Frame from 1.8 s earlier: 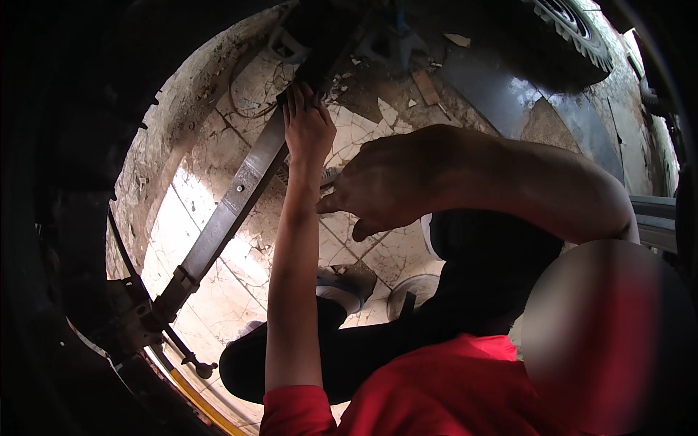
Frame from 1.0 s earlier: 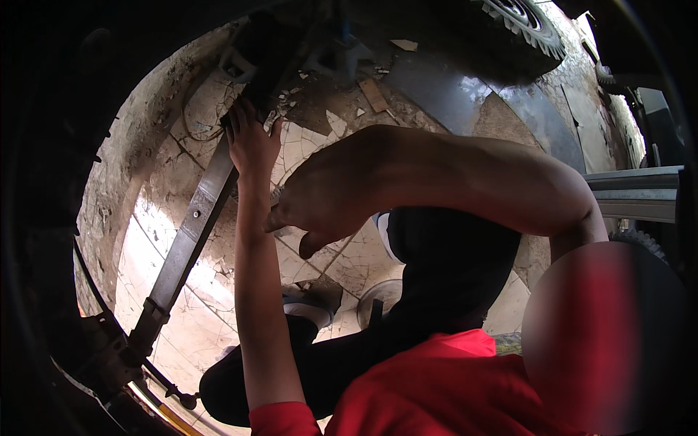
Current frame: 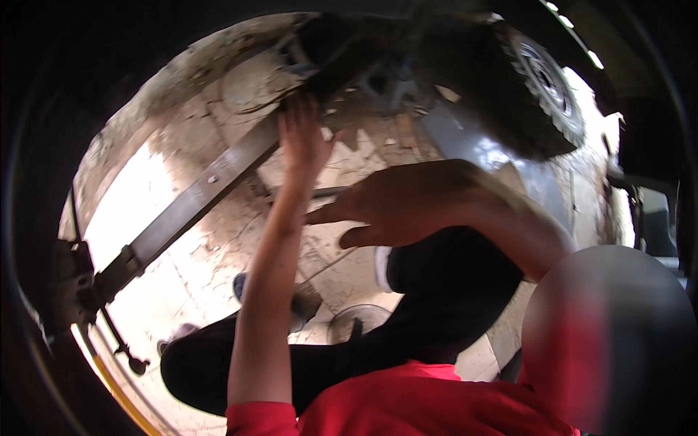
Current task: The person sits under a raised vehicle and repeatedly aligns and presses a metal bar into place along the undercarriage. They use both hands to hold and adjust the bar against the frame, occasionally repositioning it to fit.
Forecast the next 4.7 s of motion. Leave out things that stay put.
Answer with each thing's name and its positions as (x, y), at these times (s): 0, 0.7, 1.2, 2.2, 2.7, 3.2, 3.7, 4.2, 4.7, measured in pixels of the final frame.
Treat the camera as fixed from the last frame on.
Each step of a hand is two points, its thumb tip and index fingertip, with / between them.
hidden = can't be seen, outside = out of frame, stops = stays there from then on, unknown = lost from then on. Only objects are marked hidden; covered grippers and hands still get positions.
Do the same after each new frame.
left hand: (340, 125)/(307, 89) (343, 120)/(306, 84) (344, 124)/(309, 87) (334, 113)/(303, 80) (321, 117)/(305, 88) stops
right hand: (348, 247)/(315, 217) (359, 253)/(324, 212) (372, 254)/(335, 215) (367, 244)/(337, 204) (364, 240)/(331, 201) (362, 237)/(329, 196) (365, 227)/(336, 190) stops

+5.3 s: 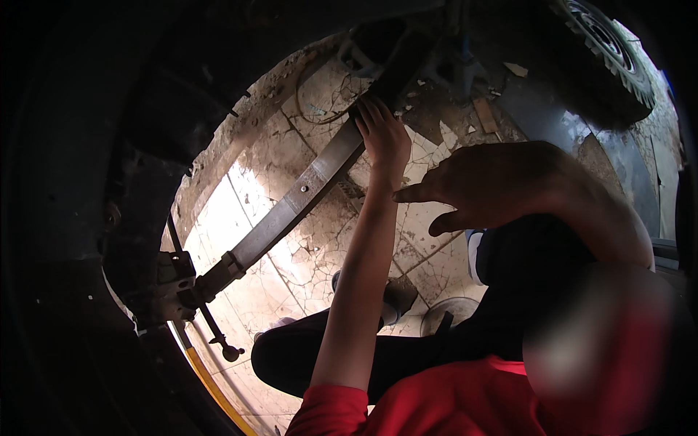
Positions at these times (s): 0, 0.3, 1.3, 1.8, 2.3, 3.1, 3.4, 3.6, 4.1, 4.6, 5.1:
left hand: (396, 117)/(370, 96) (389, 117)/(367, 93) (390, 114)/(369, 93) (386, 114)/(365, 94) (388, 116)/(368, 96) (383, 112)/(362, 95) (382, 111)/(361, 93) (392, 118)/(370, 98) (407, 120)/(369, 93) stops

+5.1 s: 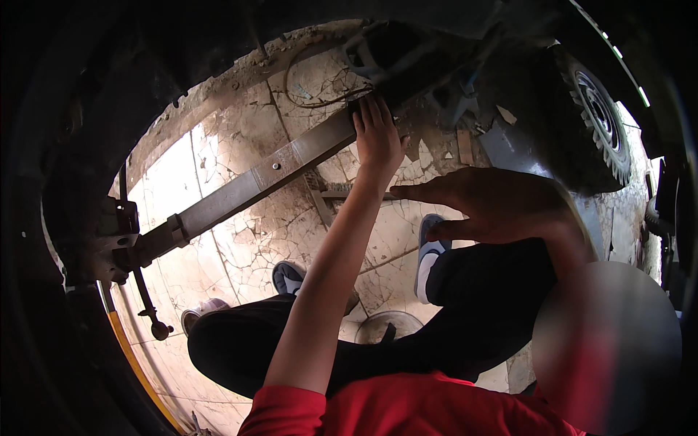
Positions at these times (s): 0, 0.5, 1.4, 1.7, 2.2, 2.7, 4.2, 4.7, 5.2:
left hand: (400, 128)/(376, 95) (382, 118)/(372, 90) (384, 116)/(371, 91) (380, 111)/(367, 87) (380, 115)/(371, 90) (383, 117)/(373, 91) (380, 120)/(368, 94) (385, 124)/(375, 97) (385, 126)/(376, 98)

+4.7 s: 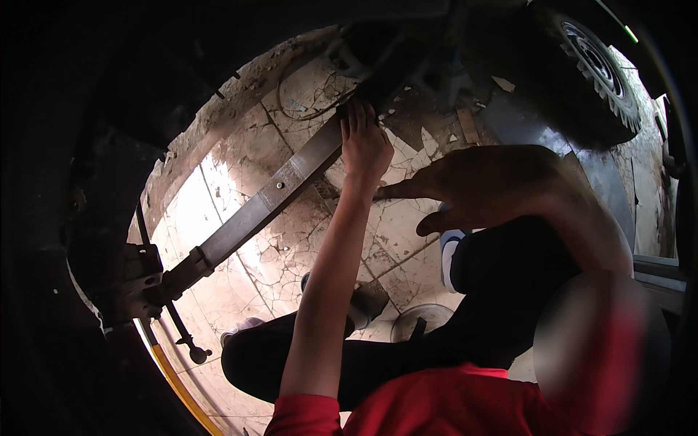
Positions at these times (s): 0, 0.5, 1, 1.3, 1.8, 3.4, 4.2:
dark piece of sandpaper: (344, 109) (342, 109) (336, 108) (348, 112) (340, 108) (384, 208) (363, 88)
left hand: (375, 122)/(360, 98) (376, 124)/(361, 98) (372, 124)/(356, 97) (382, 131)/(367, 104) (377, 123)/(360, 99) (371, 219)/(364, 217) (346, 233)/(336, 222)
right hand: (421, 230)/(392, 193) (419, 228)/(390, 194) (420, 229)/(388, 193) (420, 229)/(389, 194) (426, 231)/(398, 191) (429, 225)/(396, 173) (363, 108)/(362, 76)

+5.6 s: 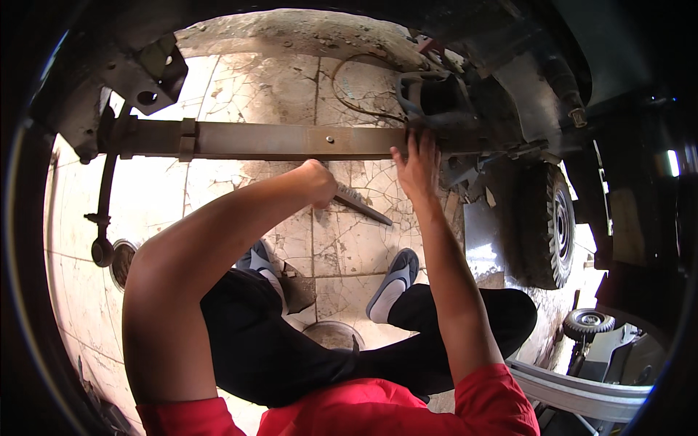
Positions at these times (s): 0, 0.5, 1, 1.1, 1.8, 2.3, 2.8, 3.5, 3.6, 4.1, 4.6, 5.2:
dark piece of sandpaper: (416, 131) (436, 113) (429, 130) (428, 131) (420, 125) stops
left hand: (317, 208)/(311, 198) (312, 208)/(314, 201) (318, 212)/(311, 200) (319, 214)/(310, 202) (318, 217)/(307, 204) (324, 219)/(318, 206) (323, 220)/(314, 208) (311, 218)/(309, 210) (308, 217)/(309, 209) (302, 217)/(305, 211) (304, 215)/(306, 208) (310, 219)/(306, 208)
right hand: (380, 153)/(401, 128) (431, 141)/(427, 117) (417, 166)/(419, 130) (416, 168)/(417, 133) (411, 154)/(414, 125) (406, 153)/(411, 127) (406, 151)/(411, 122) (397, 175)/(415, 130) (396, 172)/(415, 127) stops

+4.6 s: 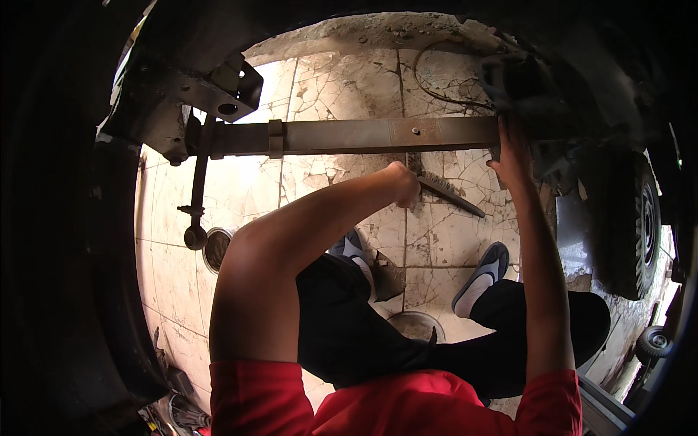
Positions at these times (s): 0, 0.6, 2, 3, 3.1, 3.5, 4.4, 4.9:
right hand: (493, 162)/(504, 112) (491, 160)/(504, 110) (484, 158)/(505, 112) (482, 153)/(505, 110) (481, 151)/(504, 108) (480, 153)/(505, 111) (483, 158)/(505, 118) (490, 154)/(505, 116)

